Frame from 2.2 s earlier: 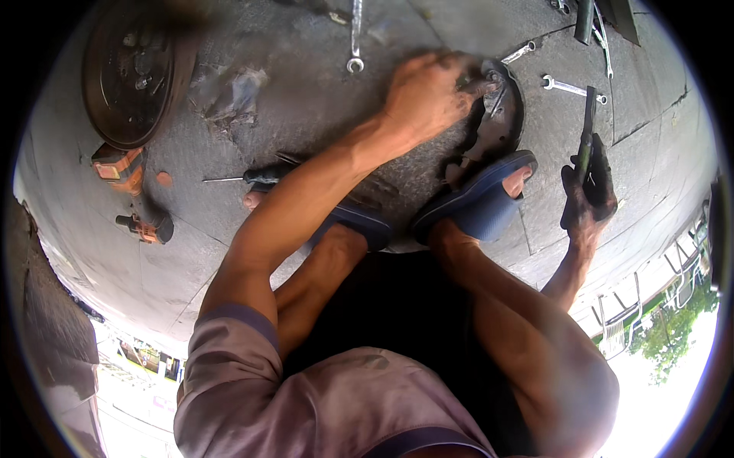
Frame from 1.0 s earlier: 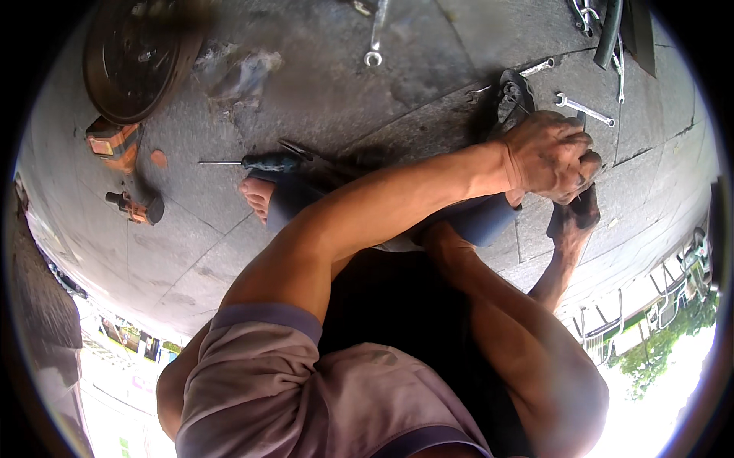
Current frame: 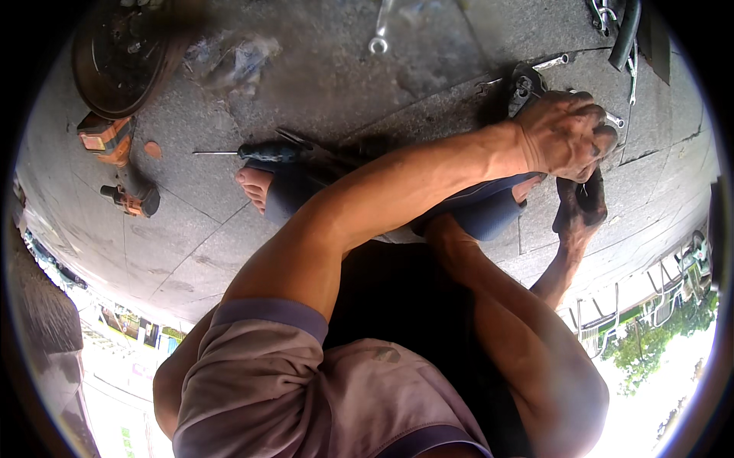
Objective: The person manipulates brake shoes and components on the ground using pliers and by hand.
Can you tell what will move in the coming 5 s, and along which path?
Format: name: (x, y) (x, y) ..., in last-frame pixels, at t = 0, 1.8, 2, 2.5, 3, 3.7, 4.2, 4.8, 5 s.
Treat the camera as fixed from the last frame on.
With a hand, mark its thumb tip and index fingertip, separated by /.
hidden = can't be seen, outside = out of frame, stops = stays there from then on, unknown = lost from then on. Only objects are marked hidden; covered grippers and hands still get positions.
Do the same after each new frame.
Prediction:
green-handled pliers: (588, 189) (656, 161) (636, 167) (655, 165) (635, 153) (629, 151) (636, 148) (669, 152) (655, 147)
left hand: (589, 161)/(601, 138) (583, 105)/(577, 100) (587, 109)/(584, 99) (593, 103)/(587, 95) (595, 123)/(593, 114) (586, 123)/(581, 114) (592, 114)/(585, 92) (575, 108)/(574, 100) (588, 114)/(586, 107)
right hand: (566, 173)/(586, 155) (641, 178)/(652, 155) (620, 176)/(636, 156) (645, 178)/(659, 159) (613, 173)/(638, 155) (605, 170)/(633, 151) (615, 173)/(641, 148) (659, 177)/(662, 144) (645, 183)/(658, 143)

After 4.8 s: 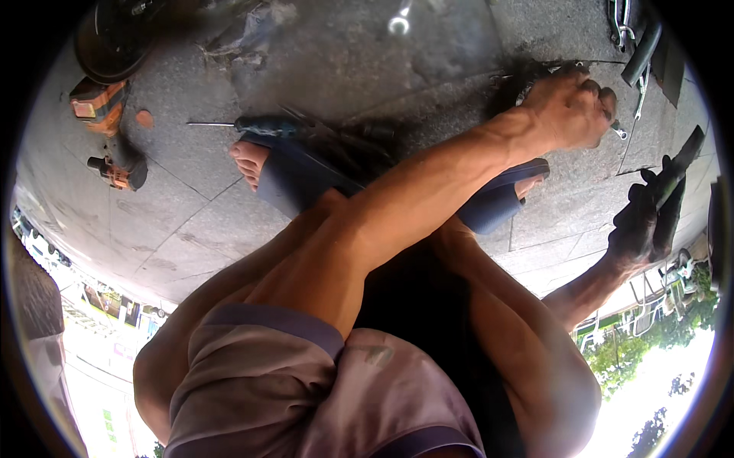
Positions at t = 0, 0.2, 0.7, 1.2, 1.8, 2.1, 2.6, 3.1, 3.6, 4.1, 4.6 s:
green-handled pliers: (673, 174) (661, 167) (652, 173) (640, 159) (670, 178) (618, 136) (620, 149) (635, 171) (617, 172) (623, 171) (631, 189)
short steel punch: hidden hidden hidden hidden (619, 132) hidden hidden hidden hidden hidden (605, 146)
left hand: (586, 117)/(586, 110) (598, 125)/(597, 118) (598, 125)/(590, 121) (596, 121)/(592, 117) (589, 111)/(585, 113) (590, 107)/(579, 115) (588, 108)/(575, 110) (623, 148)/(603, 141) (605, 154)/(604, 144) (598, 150)/(603, 142) (591, 136)/(593, 125)
right hand: (661, 196)/(667, 165) (648, 199)/(664, 164) (628, 191)/(654, 171) (618, 180)/(644, 158) (649, 192)/(663, 163) (604, 162)/(624, 139) (603, 165)/(619, 150) (613, 183)/(637, 173) (593, 184)/(620, 174) (599, 187)/(628, 173) (609, 198)/(631, 183)

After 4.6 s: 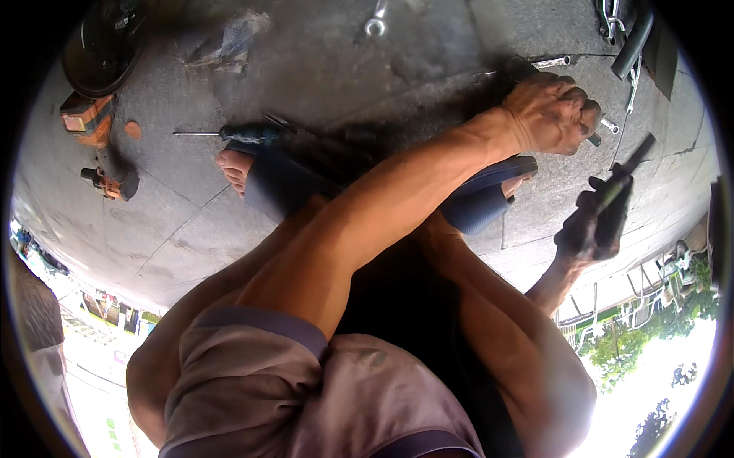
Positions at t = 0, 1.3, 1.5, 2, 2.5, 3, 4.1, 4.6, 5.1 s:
green-handled pliers: (620, 180) (612, 148) (674, 209) (666, 199) (605, 137) (599, 123) (609, 131) (619, 132) (629, 132)
blue-handled screwdriver: (229, 134) (229, 134) (229, 134) (229, 134) (229, 134) hidden (597, 213) (567, 124) (567, 124)
short steel punch: (592, 137) (580, 121) (580, 121) (576, 112) hidden hidden hidden hidden hidden
left hand: (577, 127)/(579, 116) (568, 100)/(553, 100) (569, 97)/(554, 98) (568, 87)/(557, 88) (567, 195)/(564, 175) (290, 75)/(316, 47) (559, 204)/(580, 180) (631, 192)/(613, 172) (623, 199)/(608, 180)
right hand: (597, 190)/(621, 174) (591, 165)/(614, 147) (664, 204)/(677, 184) (652, 201)/(662, 183) (582, 137)/(610, 133) (577, 125)/(600, 121) (595, 144)/(598, 131) (597, 181)/(602, 177) (603, 181)/(615, 181)

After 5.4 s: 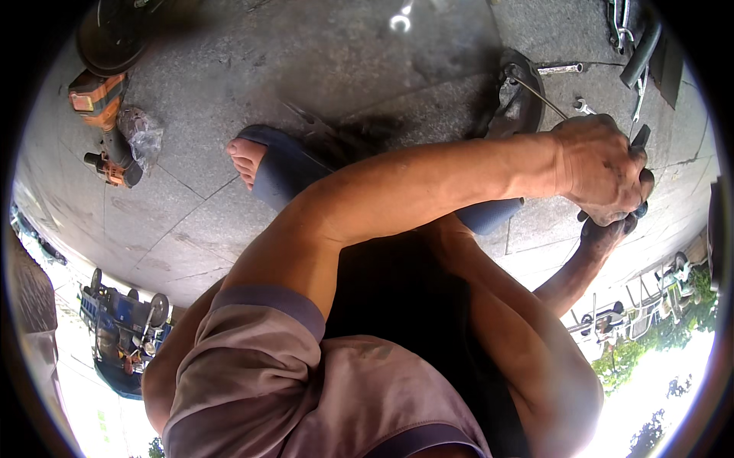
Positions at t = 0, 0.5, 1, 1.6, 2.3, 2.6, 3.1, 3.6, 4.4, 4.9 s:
green-handled pliers: (639, 143) (661, 222) (676, 289) (622, 191) (655, 231) (597, 172) (624, 168) (599, 127) stops
dark curved brake shoe: (520, 103) (520, 103) (520, 103) (520, 103) (520, 103) (520, 103) (520, 103) (505, 126) (508, 119) (506, 111)
blue-handled screwdriver: (577, 126) (577, 120) (573, 120) (553, 110) (547, 110) (520, 93) (535, 96) (410, 43) (208, 41) (208, 41)
left hand: (619, 198)/(619, 173) (620, 187)/(627, 160) (615, 185)/(618, 163) (593, 165)/(598, 146) (587, 166)/(593, 146) (559, 140)/(560, 113) (572, 155)/(583, 137) (218, 46)/(224, 23) (499, 97)/(487, 78) (512, 106)/(495, 102)
right hand: (606, 189)/(613, 190) (652, 239)/(661, 217) (662, 270)/(665, 252) (608, 220)/(628, 202) (637, 221)/(641, 211) (567, 187)/(598, 160) (599, 165)/(632, 160) (529, 102)/(548, 71) (529, 99)/(543, 86) (526, 105)/(531, 100)

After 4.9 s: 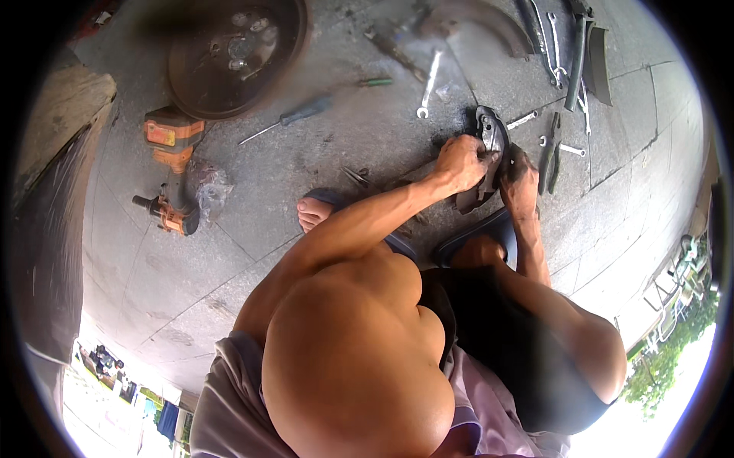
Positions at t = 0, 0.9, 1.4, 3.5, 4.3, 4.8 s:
dark curved brake shoe: (493, 160) (501, 155) (506, 162) (512, 133) (512, 160) (508, 147)
flat metal brake lever: (486, 147) (415, 129) (370, 117) (376, 116) stops
metal-handled hammer: (577, 57) (577, 57) (577, 57) (577, 57) (573, 60) (581, 78)
left hand: (496, 157)/(485, 158) (423, 135)/(408, 137) (377, 120)/(370, 127) (567, 175)/(574, 165) (513, 148)/(511, 133) (483, 162)/(479, 137)
right hand: (506, 154)/(508, 150) (513, 151)/(511, 150) (488, 115)/(493, 98) (599, 177)/(582, 171) (564, 63)/(574, 69) (579, 74)/(578, 79)

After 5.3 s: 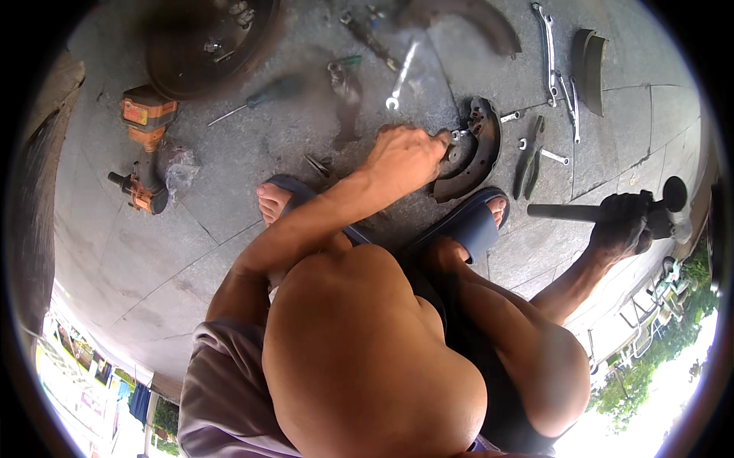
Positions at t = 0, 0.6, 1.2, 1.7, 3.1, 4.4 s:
metal-handled hammer: (614, 214) (604, 258) (604, 248) (599, 234) (562, 183) (562, 183)
short steel punch: (443, 140) (540, 159) (530, 143) (527, 144) (465, 165) (465, 152)
left hand: (435, 159)/(436, 148) (556, 188)/(561, 176) (540, 166)/(538, 145) (532, 168)/(532, 148) (477, 170)/(467, 168) (470, 161)/(465, 155)
right hand: (640, 204)/(640, 186) (612, 250)/(606, 249) (599, 254)/(599, 255) (597, 239)/(590, 243) (498, 146)/(492, 120) (485, 137)/(489, 135)

